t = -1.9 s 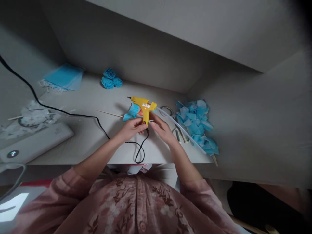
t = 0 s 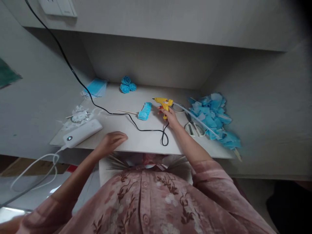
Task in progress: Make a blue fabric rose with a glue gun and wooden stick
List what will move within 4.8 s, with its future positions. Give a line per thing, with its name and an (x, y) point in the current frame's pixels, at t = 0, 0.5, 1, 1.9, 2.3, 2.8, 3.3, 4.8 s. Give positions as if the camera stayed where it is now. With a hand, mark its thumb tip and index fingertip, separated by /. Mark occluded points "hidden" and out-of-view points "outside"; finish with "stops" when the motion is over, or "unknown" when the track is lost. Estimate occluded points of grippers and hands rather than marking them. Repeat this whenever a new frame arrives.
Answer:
yellow hot glue gun: (165, 104) (166, 103) (166, 104) (164, 105) (171, 103) (163, 99) (161, 107) (157, 111)
left hand: (127, 138)/(128, 140) (123, 118)/(126, 109) (108, 114)/(109, 115) (136, 111)/(137, 102) (136, 113)/(137, 105) (137, 116)/(138, 110) (136, 115)/(136, 115) (135, 115)/(135, 117)
right hand: (161, 108)/(158, 107) (162, 107)/(160, 107) (162, 107)/(161, 107) (160, 108)/(159, 108) (167, 106)/(166, 104) (159, 104)/(158, 104) (157, 110)/(156, 113) (155, 113)/(156, 120)

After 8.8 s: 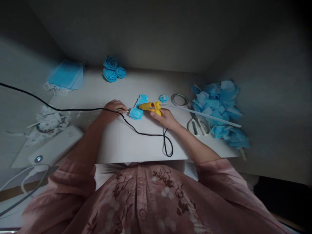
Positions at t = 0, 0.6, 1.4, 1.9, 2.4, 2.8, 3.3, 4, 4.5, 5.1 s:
yellow hot glue gun: (153, 107) (154, 109) (156, 106) (154, 106) (154, 106) (156, 106) (164, 103) (166, 100) (158, 95) (156, 98)
right hand: (150, 113)/(153, 117) (151, 114)/(157, 119) (152, 111)/(156, 116) (151, 111)/(154, 115) (151, 111)/(154, 115) (154, 112)/(155, 116) (160, 108)/(158, 111) (162, 104)/(157, 104) (156, 95)/(151, 97) (152, 102)/(149, 103)

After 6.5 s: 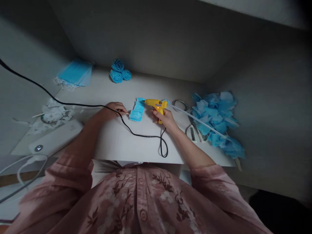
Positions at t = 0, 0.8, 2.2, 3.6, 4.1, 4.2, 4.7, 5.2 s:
yellow hot glue gun: (158, 105) (158, 105) (158, 106) (153, 109) stops
right hand: (152, 111)/(153, 111) (152, 110)/(152, 110) (152, 110)/(152, 110) (150, 114)/(151, 117) (148, 114)/(154, 119) (148, 114)/(154, 119) (148, 114)/(155, 119) (148, 114)/(152, 118)

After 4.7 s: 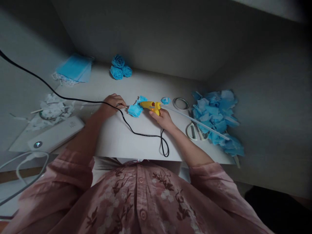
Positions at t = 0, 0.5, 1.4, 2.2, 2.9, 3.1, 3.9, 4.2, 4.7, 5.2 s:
yellow hot glue gun: (152, 107) (152, 107) (154, 108) (164, 101) (163, 102) (163, 102) (163, 102) (163, 102) (159, 105) (152, 107)
right hand: (149, 111)/(155, 117) (149, 111)/(153, 116) (151, 113)/(153, 117) (160, 105)/(158, 109) (158, 105)/(157, 108) (158, 105)/(156, 108) (159, 104)/(157, 108) (159, 104)/(157, 108) (155, 109)/(152, 113) (149, 111)/(148, 114)

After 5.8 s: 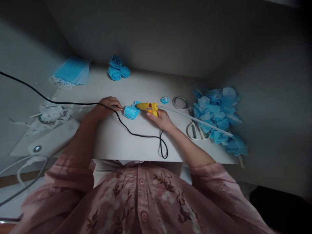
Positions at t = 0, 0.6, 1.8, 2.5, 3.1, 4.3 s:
yellow hot glue gun: (150, 108) (150, 108) (156, 105) (153, 106) (153, 106) (154, 104)
blue fabric strip rolled on a wooden stick: (131, 112) (131, 112) (135, 112) (136, 112) stops
right hand: (146, 113)/(145, 112) (147, 114)/(146, 114) (151, 109)/(154, 115) (149, 110)/(155, 116) (149, 111)/(156, 116) (149, 108)/(156, 114)

